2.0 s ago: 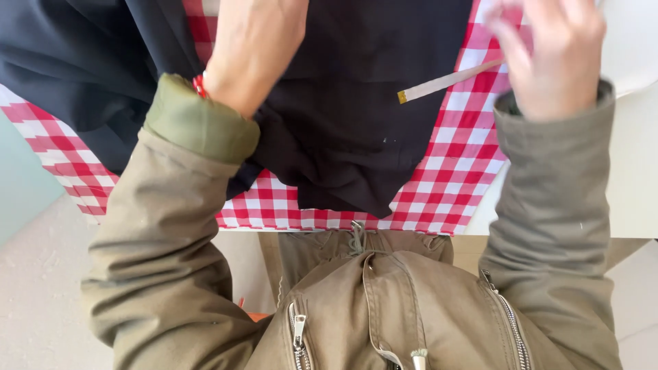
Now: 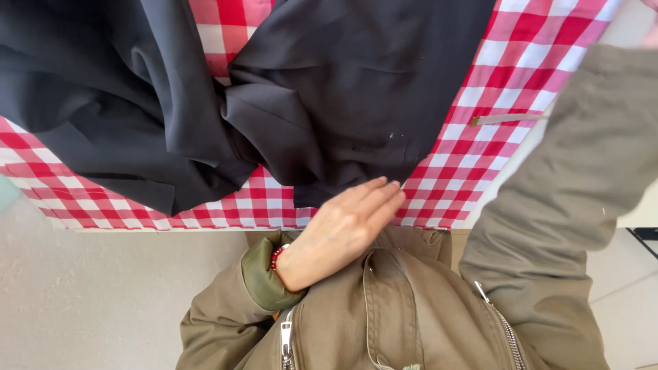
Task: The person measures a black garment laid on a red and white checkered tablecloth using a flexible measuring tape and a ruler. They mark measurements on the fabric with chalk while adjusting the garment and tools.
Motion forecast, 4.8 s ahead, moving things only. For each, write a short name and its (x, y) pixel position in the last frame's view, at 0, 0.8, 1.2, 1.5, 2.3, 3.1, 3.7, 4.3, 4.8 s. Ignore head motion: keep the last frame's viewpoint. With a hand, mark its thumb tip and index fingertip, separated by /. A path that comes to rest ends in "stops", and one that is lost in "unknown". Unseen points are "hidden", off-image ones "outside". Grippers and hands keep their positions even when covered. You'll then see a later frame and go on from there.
wide grey lined ruler: hidden (367, 111) (386, 100) (395, 71) (409, 58) (395, 85) (396, 92) (397, 92) (406, 71)
small white chalk: hidden hidden hidden (459, 181) (494, 1) (397, 198) (404, 191) stops
left hand: (381, 224)/(399, 193) (366, 155)/(352, 131) (377, 150)/(362, 127) (378, 145)/(361, 122) (383, 148)/(367, 91) (381, 135)/(365, 85) (383, 137)/(368, 80) (385, 139)/(369, 82) (388, 146)/(373, 91)
right hand: (647, 87)/(642, 99) (418, 212)/(411, 210) (434, 204)/(431, 194) (458, 181)/(456, 172) (495, 7)/outside (400, 201)/(406, 188) (403, 198)/(411, 186) (402, 196)/(410, 182) (406, 199)/(414, 187)

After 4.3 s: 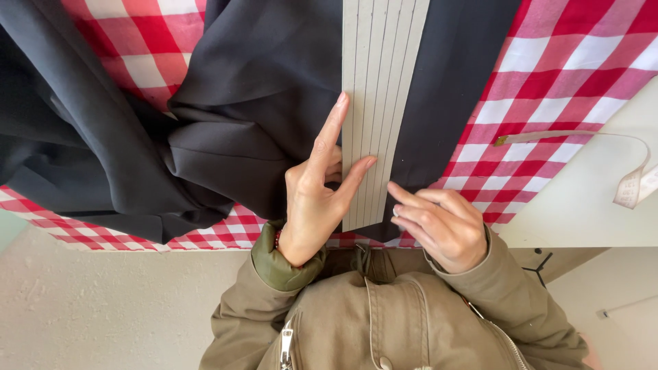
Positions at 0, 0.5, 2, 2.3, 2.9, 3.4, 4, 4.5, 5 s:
wide grey lined ruler: (376, 103) (383, 76) (384, 81) (388, 78) (387, 76) (384, 69) (384, 80) (377, 94) (372, 105)
small white chalk: (396, 211) (399, 215) (418, 94) (420, 92) (417, 76) (412, 71) (401, 112) (415, 152) (409, 87)
left hand: (369, 158)/(336, 98) (372, 167)/(342, 108) (369, 175)/(334, 112) (370, 177)/(337, 115) (372, 174)/(340, 113) (369, 173)/(335, 114) stops
right hand: (398, 217)/(404, 205) (402, 221)/(409, 210) (416, 101)/(431, 90) (421, 99)/(431, 85) (420, 86)/(432, 70) (414, 78)/(424, 65) (404, 119)/(417, 111) (417, 156)/(430, 150) (413, 93)/(423, 91)

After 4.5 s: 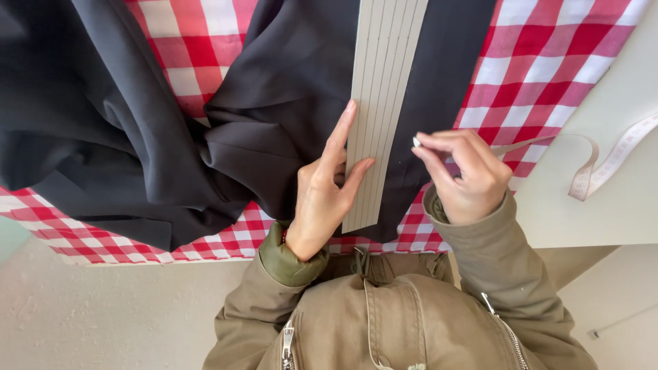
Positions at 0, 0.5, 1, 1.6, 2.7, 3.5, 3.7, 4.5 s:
wide grey lined ruler: (379, 98) (374, 108) (374, 109) (362, 108) (308, 29) stops
small white chalk: (415, 142) (410, 85) (407, 95) (435, 184) outside outside outside (429, 26)
left hand: (372, 159)/(347, 102) (373, 159)/(347, 101) (374, 158)/(349, 102) (368, 173)/(336, 119) (407, 63)/outside (406, 61)/outside (404, 56)/outside (401, 65)/outside
right hand: (417, 146)/(428, 139) (413, 92)/(422, 88) (410, 102)/(421, 98) (436, 188)/(446, 182) outside outside outside (441, 31)/(445, 17)

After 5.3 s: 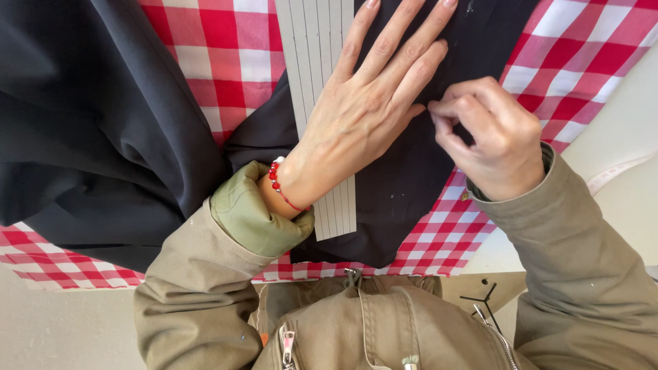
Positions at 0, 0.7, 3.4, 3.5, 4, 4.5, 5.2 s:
white flexible measuring tape: (607, 177) (607, 177) (653, 243) (655, 249) (608, 310) (605, 306) (459, 181)
small white chalk: (429, 107) (410, 160) hidden hidden hidden hidden hidden
left hand: (408, 105)/(428, 47) (422, 118)/(442, 27) unknown
right hand: (440, 112)/(447, 110) (417, 166)/(419, 162) (519, 204)/(527, 205) (513, 207)/(524, 208) (428, 248)/(444, 237) (456, 240)/(460, 231) (474, 167)/(481, 167)

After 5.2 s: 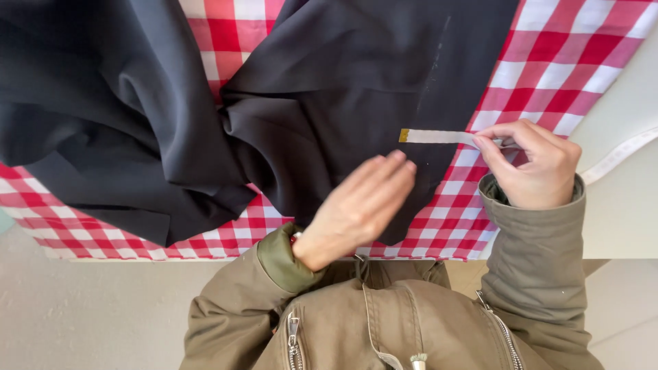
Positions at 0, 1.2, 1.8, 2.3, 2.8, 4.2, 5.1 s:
white flexible measuring tape: (463, 138) (452, 140) (449, 139) (444, 122) (448, 123) (442, 123) (441, 127)
left hand: (384, 196)/(399, 170) (373, 125)/(384, 61) (376, 125)/(385, 63) (390, 338)/(429, 345) outside outside outside
right hand: (478, 135)/(485, 135) (465, 136)/(484, 142) (470, 130)/(487, 143) (475, 127)/(486, 137) (471, 119)/(486, 136) (472, 128)/(481, 140) (467, 126)/(478, 140)

